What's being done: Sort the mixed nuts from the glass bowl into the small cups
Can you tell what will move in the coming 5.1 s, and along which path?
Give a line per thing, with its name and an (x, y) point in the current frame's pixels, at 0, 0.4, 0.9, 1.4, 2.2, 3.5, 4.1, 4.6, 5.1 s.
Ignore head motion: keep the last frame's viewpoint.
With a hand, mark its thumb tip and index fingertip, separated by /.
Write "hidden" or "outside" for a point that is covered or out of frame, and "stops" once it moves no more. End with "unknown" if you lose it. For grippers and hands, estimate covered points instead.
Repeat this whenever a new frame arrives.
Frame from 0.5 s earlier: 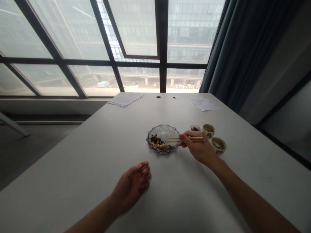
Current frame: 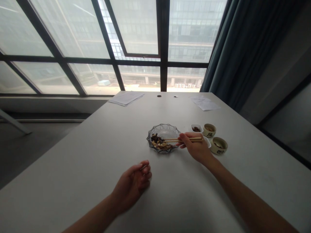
pair of wooden chopsticks: (183, 140) (184, 140) (201, 129) (268, 118) (249, 125) (186, 141) (245, 123) (220, 123) (219, 121)
small dark nut: hidden hidden (169, 127) (224, 119) hidden hidden hidden hidden hidden
right hand: (180, 134)/(177, 141) (183, 131)/(180, 141) (202, 117)/(196, 128) (303, 102)/(289, 114) (238, 114)/(239, 123) (183, 132)/(182, 143) (234, 107)/(228, 120) (216, 112)/(214, 122) (214, 112)/(210, 120)

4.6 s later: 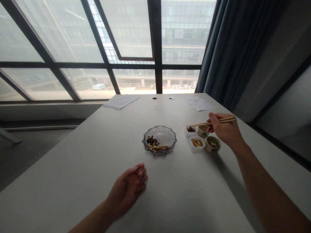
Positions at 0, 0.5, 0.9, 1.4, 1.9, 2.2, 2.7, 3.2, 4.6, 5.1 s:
pair of wooden chopsticks: (213, 122) (211, 121) (181, 139) (177, 143) (178, 143) (179, 143) (205, 127) (244, 128) (227, 135) (245, 124)
right hand: (208, 112)/(207, 122) (206, 112)/(203, 120) (177, 134)/(176, 141) (174, 138)/(173, 145) (174, 137)/(173, 144) (176, 135)/(174, 142) (200, 116)/(197, 125) (231, 117)/(233, 126) (217, 135)/(222, 139) (227, 118)/(228, 123)

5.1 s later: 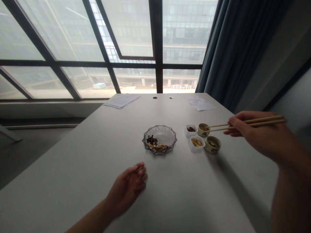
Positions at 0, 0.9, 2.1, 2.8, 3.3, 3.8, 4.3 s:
pair of wooden chopsticks: (245, 124) (177, 142) (254, 120) (231, 121) (177, 139) (171, 139) (172, 138)
right hand: (227, 118)/(228, 123) (173, 138)/(171, 143) (236, 110)/(240, 116) (218, 113)/(218, 119) (172, 137)/(172, 144) (168, 136)/(167, 144) (168, 134)/(168, 140)

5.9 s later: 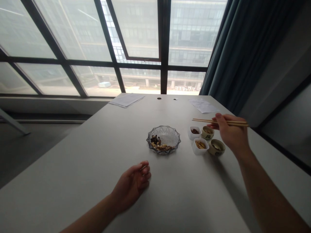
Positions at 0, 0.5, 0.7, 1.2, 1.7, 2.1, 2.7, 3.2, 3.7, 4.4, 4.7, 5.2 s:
pair of wooden chopsticks: (220, 122) (178, 140) (177, 140) (179, 141) (201, 131) (277, 153) (270, 173) (268, 174) (203, 145) (190, 142) (227, 141) (246, 156)
small dark nut: hidden hidden hidden (160, 137) (171, 124) (220, 132) hidden hidden hidden hidden hidden hidden
small pale nut: hidden hidden hidden hidden hidden hidden hidden hidden hidden (163, 141) (184, 130) (200, 140)
right hand: (214, 113)/(212, 119) (174, 136)/(173, 141) (173, 136)/(172, 141) (176, 134)/(174, 141) (203, 122)/(198, 129) (290, 144)/(277, 151) (275, 166)/(262, 167) (275, 168)/(262, 168) (204, 138)/(198, 143) (190, 134)/(187, 140) (229, 133)/(222, 136) (249, 148)/(242, 152)

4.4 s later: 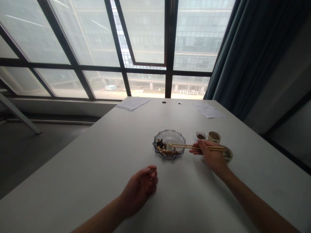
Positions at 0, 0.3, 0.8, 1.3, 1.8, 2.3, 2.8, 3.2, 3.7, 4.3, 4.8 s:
pair of wooden chopsticks: (197, 147) (236, 148) (256, 164) (256, 164) (202, 150) (194, 152) (215, 148) (278, 153) (237, 139) (192, 131) (180, 139)
small pale nut: (169, 145) (191, 135) (206, 145) hidden hidden hidden hidden hidden hidden hidden hidden
small dark nut: hidden hidden hidden hidden hidden (175, 149) (182, 137) (219, 132) hidden hidden hidden
right hand: (197, 139)/(193, 145) (237, 139)/(230, 142) (259, 156)/(251, 159) (260, 156)/(252, 159) (197, 143)/(195, 149) (189, 144)/(188, 153) (208, 139)/(204, 144) (272, 141)/(261, 145) (235, 130)/(231, 136) (183, 122)/(185, 131) (174, 129)/(176, 140)

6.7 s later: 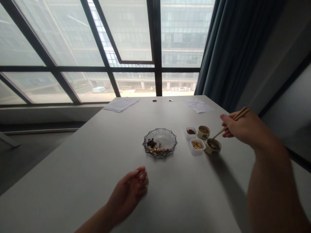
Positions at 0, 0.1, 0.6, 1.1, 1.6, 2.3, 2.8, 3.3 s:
pair of wooden chopsticks: (230, 124) (230, 121) (174, 136) (170, 139) (194, 122) (208, 118) (170, 137) (169, 138)
right hand: (218, 115)/(222, 122) (218, 114)/(220, 121) (167, 127)/(172, 139) (165, 131)/(168, 143) (189, 112)/(189, 124) (203, 109)/(202, 118) (165, 129)/(168, 139) (164, 132)/(165, 141)

